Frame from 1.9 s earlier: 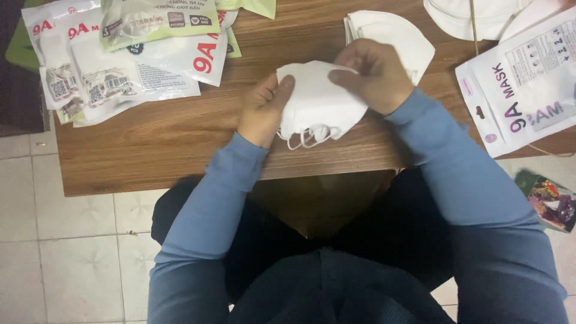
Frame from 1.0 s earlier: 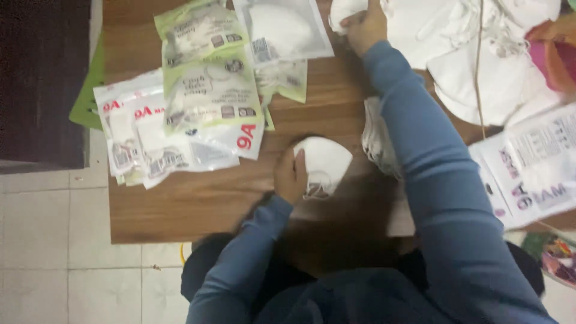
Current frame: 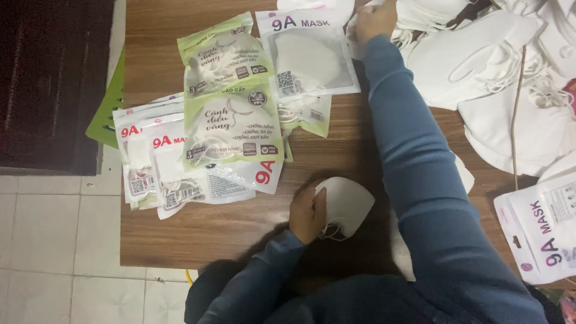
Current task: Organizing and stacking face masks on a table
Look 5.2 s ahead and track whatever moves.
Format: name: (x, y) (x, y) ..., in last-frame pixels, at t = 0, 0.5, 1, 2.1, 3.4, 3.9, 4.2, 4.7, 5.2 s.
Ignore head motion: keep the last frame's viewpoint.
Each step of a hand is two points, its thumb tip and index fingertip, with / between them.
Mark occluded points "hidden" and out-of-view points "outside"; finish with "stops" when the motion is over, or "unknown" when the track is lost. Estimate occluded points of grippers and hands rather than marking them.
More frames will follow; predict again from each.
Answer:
stack of white face masks: (344, 205) (344, 206) (347, 203) (342, 208) (355, 223) (354, 223) (354, 222) (347, 213) (353, 230)
white face mask: hidden hidden (434, 171) (446, 187) (363, 221) (360, 222) (360, 221) (351, 213) hidden
white face mask: hidden hidden hidden hidden (435, 169) (434, 171) (437, 171) (428, 191) (361, 221)
left hand: (323, 193)/(323, 186) (324, 194)/(327, 181) (330, 185)/(324, 193) (322, 197)/(325, 186) (336, 209)/(340, 196) (334, 208)/(339, 199) (334, 209)/(339, 198) (327, 202)/(331, 191) (343, 209)/(346, 205)
right hand: (370, 11)/outside (368, 7)/outside (429, 167)/(446, 134) (463, 187)/(474, 180) (444, 178)/(462, 153) (446, 178)/(463, 162) (453, 177)/(466, 168) (442, 191)/(452, 184) (370, 221)/(376, 213)

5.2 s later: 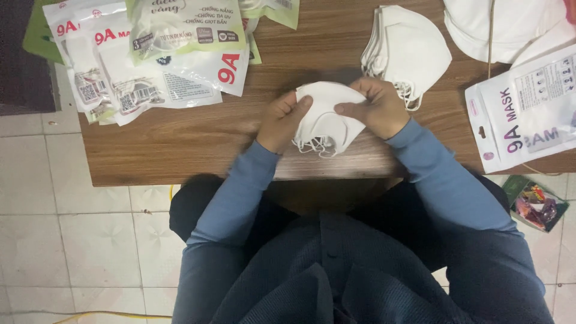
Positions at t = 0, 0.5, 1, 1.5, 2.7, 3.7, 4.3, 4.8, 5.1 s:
white face mask: (416, 52) (416, 52) (406, 58) (403, 63) (330, 113) (325, 109) hidden hidden hidden
white face mask: hidden hidden hidden hidden (412, 62) (408, 60) (334, 118) (339, 117) (333, 119)
left hand: (310, 97)/(315, 98) (299, 98)/(305, 88) (299, 99)/(305, 90) (301, 99)/(306, 91) (310, 102)/(316, 102) (302, 103)/(305, 92) (311, 103)/(313, 101) stops
right hand: (338, 109)/(345, 101) (410, 58)/(441, 21) (406, 70)/(427, 41) (406, 72)/(428, 52) (332, 115)/(341, 101) (430, 49)/(438, 42) (344, 101)/(348, 97) (348, 99)/(351, 93) (342, 102)/(345, 97)

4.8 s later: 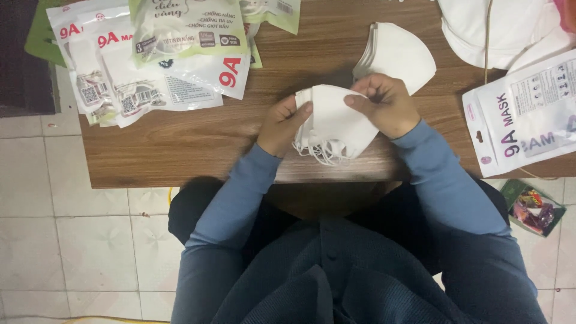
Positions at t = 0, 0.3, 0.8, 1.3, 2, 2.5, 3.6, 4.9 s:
stack of white face masks: (324, 123) (327, 124) (328, 125) (329, 124) (310, 115) (323, 119) (322, 118) (327, 120)
white face mask: (402, 56) (402, 56) (402, 56) (398, 57) (353, 105) (327, 119) (324, 118) hidden
white face mask: hidden hidden hidden hidden (397, 54) (397, 54) (396, 62) (332, 119)
left hand: (311, 104)/(314, 101) (307, 102)/(313, 100) (315, 112)/(306, 80) (313, 121)/(319, 104) (305, 96)/(308, 91) (303, 105)/(303, 100) (300, 104)/(302, 98) (303, 104)/(308, 101)
right hand: (349, 101)/(352, 95) (343, 104)/(346, 99) (345, 101)/(348, 93) (401, 74)/(425, 30) (371, 90)/(375, 77) (401, 62)/(412, 47) (417, 59)/(424, 52) (396, 70)/(414, 36)

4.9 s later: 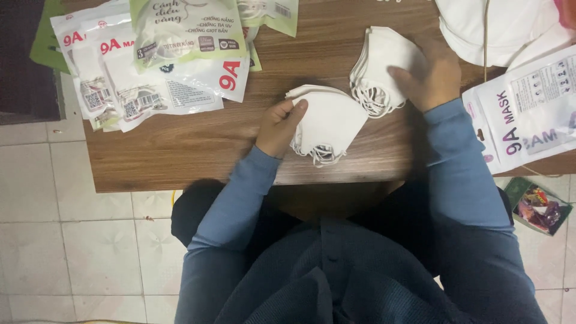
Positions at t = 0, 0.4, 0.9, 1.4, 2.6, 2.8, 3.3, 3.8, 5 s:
stack of white face masks: (326, 121) (325, 122) (325, 121) (315, 121) (324, 121) (323, 120) (321, 117) (314, 119) (323, 119)
white face mask: (389, 61) (388, 63) (392, 64) (348, 108) (328, 119) (326, 117) (324, 114) hidden hidden
white face mask: hidden hidden hidden (391, 59) (391, 59) (386, 63) (391, 62) (343, 110) (327, 116)
left hand: (302, 106)/(307, 102) (302, 106)/(308, 104) (300, 105)/(305, 101) (301, 100)/(304, 101) (301, 103)/(304, 101) (300, 104)/(305, 102) (296, 101)/(301, 98) (297, 94)/(299, 95) (302, 105)/(303, 99)
right hand: (395, 70)/(412, 36) (396, 78)/(418, 43) (413, 63)/(421, 43) (359, 103)/(364, 96) (396, 77)/(415, 40) (394, 74)/(414, 49) (409, 62)/(424, 46) (353, 101)/(360, 87) (389, 68)/(414, 39)

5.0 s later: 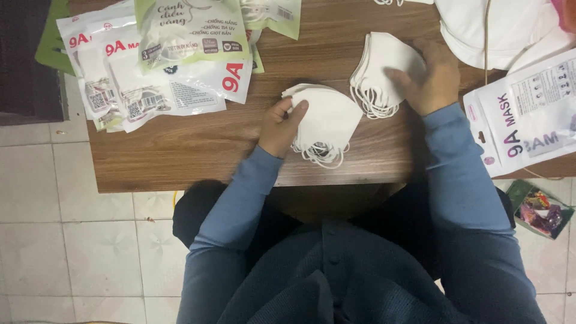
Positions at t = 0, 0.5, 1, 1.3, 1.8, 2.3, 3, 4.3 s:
stack of white face masks: (324, 121) (322, 117) (317, 110) (320, 119) (321, 118) (327, 118) (323, 115) (322, 116)
white face mask: (328, 117) (324, 113) (318, 104) hidden hidden hidden hidden hidden
white face mask: (390, 65) (389, 66) (386, 82) (336, 112) (327, 111) (332, 115) (327, 112) hidden
white face mask: hidden hidden hidden (394, 57) (394, 57) (394, 57) (384, 68) (328, 117)
left hand: (303, 107)/(304, 101) (303, 104)/(301, 96) (293, 96)/(297, 88) (301, 96)/(305, 92) (302, 99)/(304, 89) (312, 116)/(317, 105) (309, 108)/(312, 99) (301, 103)/(303, 95)
right hand: (389, 70)/(414, 42) (396, 82)/(410, 42) (405, 76)/(411, 58) (351, 101)/(354, 92) (333, 110)/(349, 72) (376, 73)/(385, 59) (393, 80)/(405, 60) (388, 70)/(409, 49)

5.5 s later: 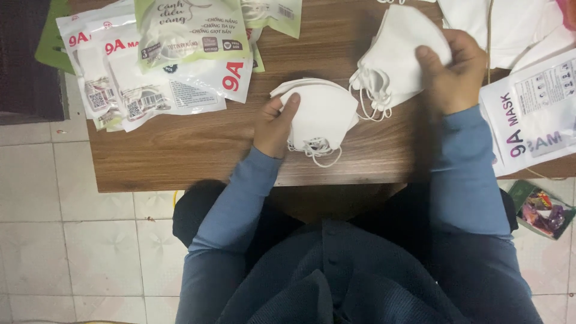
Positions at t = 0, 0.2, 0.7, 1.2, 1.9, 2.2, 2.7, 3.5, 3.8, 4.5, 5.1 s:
white face mask: (403, 54) (389, 70) (333, 113) (341, 107) (330, 118) (325, 113) (321, 107) hidden hidden hidden hidden
white face mask: hidden hidden (392, 65) (392, 65) (392, 65) (387, 71) (397, 59) (334, 112) (331, 112) (320, 102) (318, 102)
white face mask: hidden hidden hidden hidden hidden hidden hidden (392, 60) (392, 60) (382, 67) (388, 87)
left hand: (294, 100)/(297, 94) (294, 99)/(297, 95) (294, 94)/(307, 96) (293, 96)/(304, 95) (303, 103)/(308, 98) (302, 101)/(303, 90) (291, 98)/(296, 88) (303, 96)/(311, 96) (304, 98)/(311, 98) (286, 94)/(292, 85) (287, 95)/(294, 87)
right hand: (425, 54)/(432, 38) (415, 65)/(419, 47) (347, 102)/(349, 97) (361, 86)/(363, 83) (354, 97)/(354, 89) (399, 76)/(421, 52) (411, 61)/(419, 54) (347, 105)/(353, 100) (342, 103)/(347, 96) (407, 66)/(411, 64) (409, 77)/(410, 67)

